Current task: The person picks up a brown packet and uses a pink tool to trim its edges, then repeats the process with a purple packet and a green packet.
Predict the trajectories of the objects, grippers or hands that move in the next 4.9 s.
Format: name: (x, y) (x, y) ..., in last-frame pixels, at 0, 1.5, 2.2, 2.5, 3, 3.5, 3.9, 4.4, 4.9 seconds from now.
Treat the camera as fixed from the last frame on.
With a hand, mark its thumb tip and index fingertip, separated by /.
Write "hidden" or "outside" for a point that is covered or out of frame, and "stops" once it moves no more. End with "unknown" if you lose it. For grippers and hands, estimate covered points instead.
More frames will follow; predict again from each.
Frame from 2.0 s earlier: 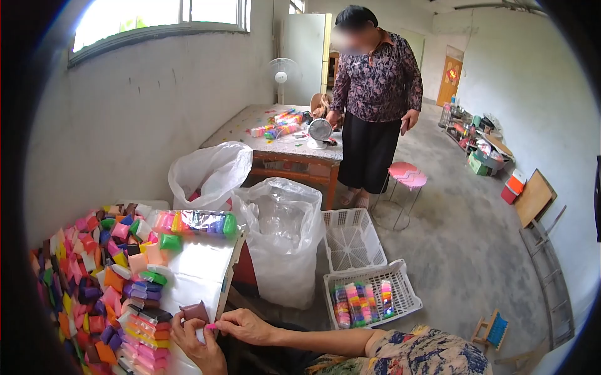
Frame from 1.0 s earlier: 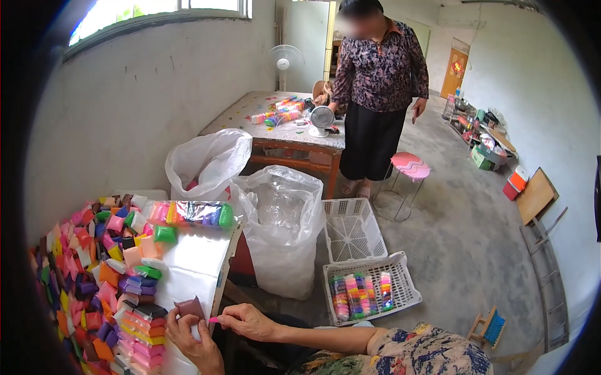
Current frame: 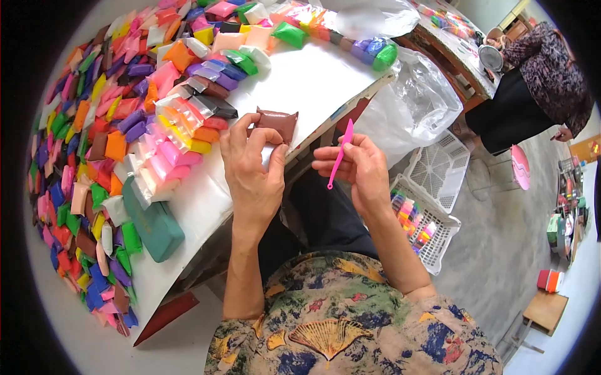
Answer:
pink plastic knife tool: (341, 154) (307, 153) (305, 153) (305, 152) (302, 155) (326, 139) (320, 141) (323, 139) (322, 136)
right hand: (348, 141)/(339, 140) (316, 157)/(315, 156) (312, 157)/(309, 158) (312, 157)/(310, 153) (305, 155)/(297, 159) (317, 146)/(312, 147) (301, 143)/(302, 139) (307, 140)/(308, 132) (306, 135)/(307, 139)

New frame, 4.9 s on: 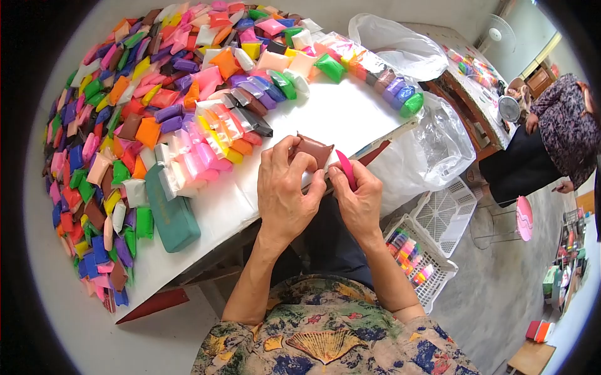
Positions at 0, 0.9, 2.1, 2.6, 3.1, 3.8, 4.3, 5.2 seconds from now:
pink plastic knife tool: (347, 170) (340, 172) (331, 177) (347, 179) (369, 173) (386, 166) (362, 165) (357, 157)
right hand: (333, 167)/(333, 170) (328, 173)/(330, 164) (327, 180)/(331, 173) (338, 175)/(343, 170) (359, 168)/(362, 166) (371, 155)/(372, 157) (344, 151)/(348, 158) (345, 152)/(345, 152)

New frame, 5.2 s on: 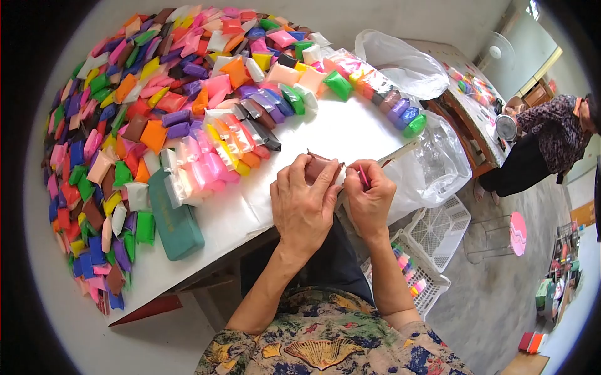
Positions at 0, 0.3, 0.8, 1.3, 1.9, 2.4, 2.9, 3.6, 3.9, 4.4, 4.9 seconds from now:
brown clay packet: (322, 170) (322, 170) (323, 172) (323, 172) (324, 173) (319, 175) (312, 181) (304, 169) (299, 173) hidden hidden
pink plastic knife tool: (363, 176) (382, 171) (382, 203) (377, 191) (364, 183) (349, 123) (346, 130) (358, 139) stops
left hand: (334, 188)/(335, 162) (335, 189)/(334, 162) (326, 199)/(324, 158) (324, 200)/(324, 163) (328, 196)/(326, 160) (322, 178)/(319, 170) (318, 183)/(317, 174) (303, 178)/(291, 157) (220, 245)/(220, 207) unknown
right hand: (351, 171)/(351, 170) (361, 163)/(358, 168) (372, 194)/(374, 199) (361, 183)/(361, 195) (345, 178)/(342, 189) (347, 130)/(357, 129) (351, 137)/(354, 125) (336, 165)/(336, 138) (295, 192)/(295, 159) (292, 192)/(294, 158) (287, 193)/(289, 160)

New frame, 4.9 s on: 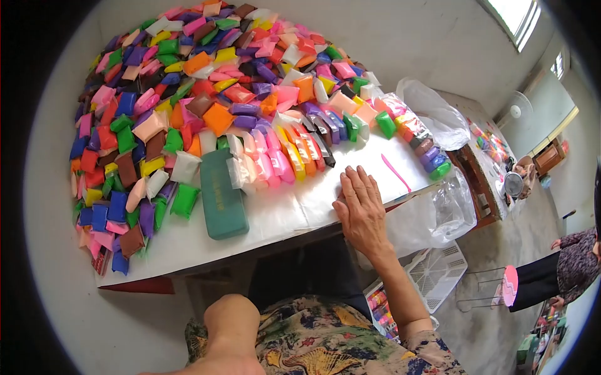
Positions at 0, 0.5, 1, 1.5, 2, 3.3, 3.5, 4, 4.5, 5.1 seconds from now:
brown clay packet: hidden hidden (348, 188) (357, 185) (355, 185) (360, 165) (338, 150) stops
right hand: (335, 203)/(344, 175) (341, 204)/(347, 176) (351, 205)/(352, 173) (363, 205)/(373, 201) (365, 205)/(370, 201) (361, 179)/(365, 154) (343, 166)/(340, 138) (341, 166)/(342, 151) (353, 176)/(359, 158) (311, 101)/(329, 96)

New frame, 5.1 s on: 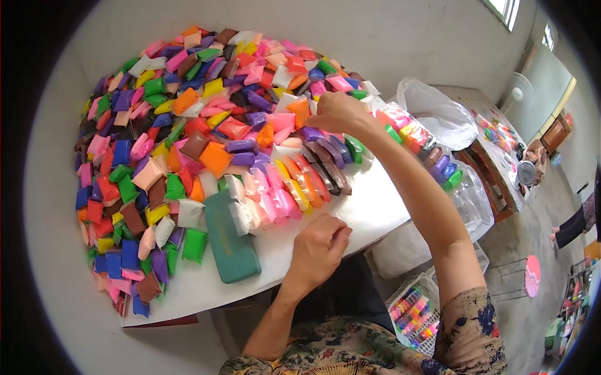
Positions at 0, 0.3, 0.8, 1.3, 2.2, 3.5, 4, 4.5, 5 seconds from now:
purple clay packet: hidden hidden (307, 120) (382, 201) (355, 221) (356, 221) (347, 227) (346, 226) (360, 218)
right hand: (308, 127)/(326, 119) (302, 139)/(309, 122) (302, 108)/(311, 105) (377, 195)/(372, 196) (360, 237)/(356, 207) (357, 237)/(357, 204) (349, 242)/(356, 210) (350, 241)/(356, 209) (367, 240)/(379, 225)

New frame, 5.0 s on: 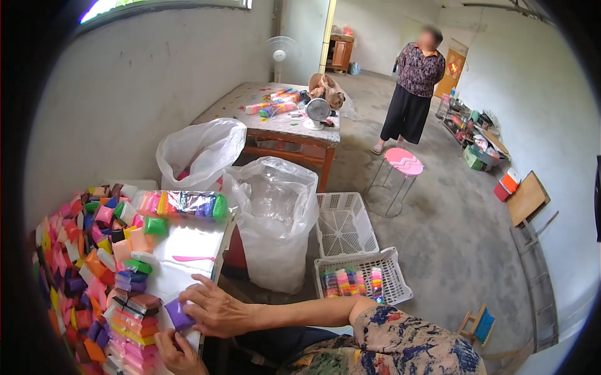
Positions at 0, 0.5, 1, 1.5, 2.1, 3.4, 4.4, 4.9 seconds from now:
purple clay packet: (180, 314) (177, 312) (176, 311) (178, 313) (176, 313) (154, 281) (145, 290) (138, 301)
right hand: (197, 326)/(187, 313) (192, 322)/(193, 318) (194, 322)/(196, 318) (196, 321)/(196, 316) (199, 302)/(204, 296) (164, 288)/(155, 267) (159, 293)/(149, 284) (122, 282)/(115, 273)

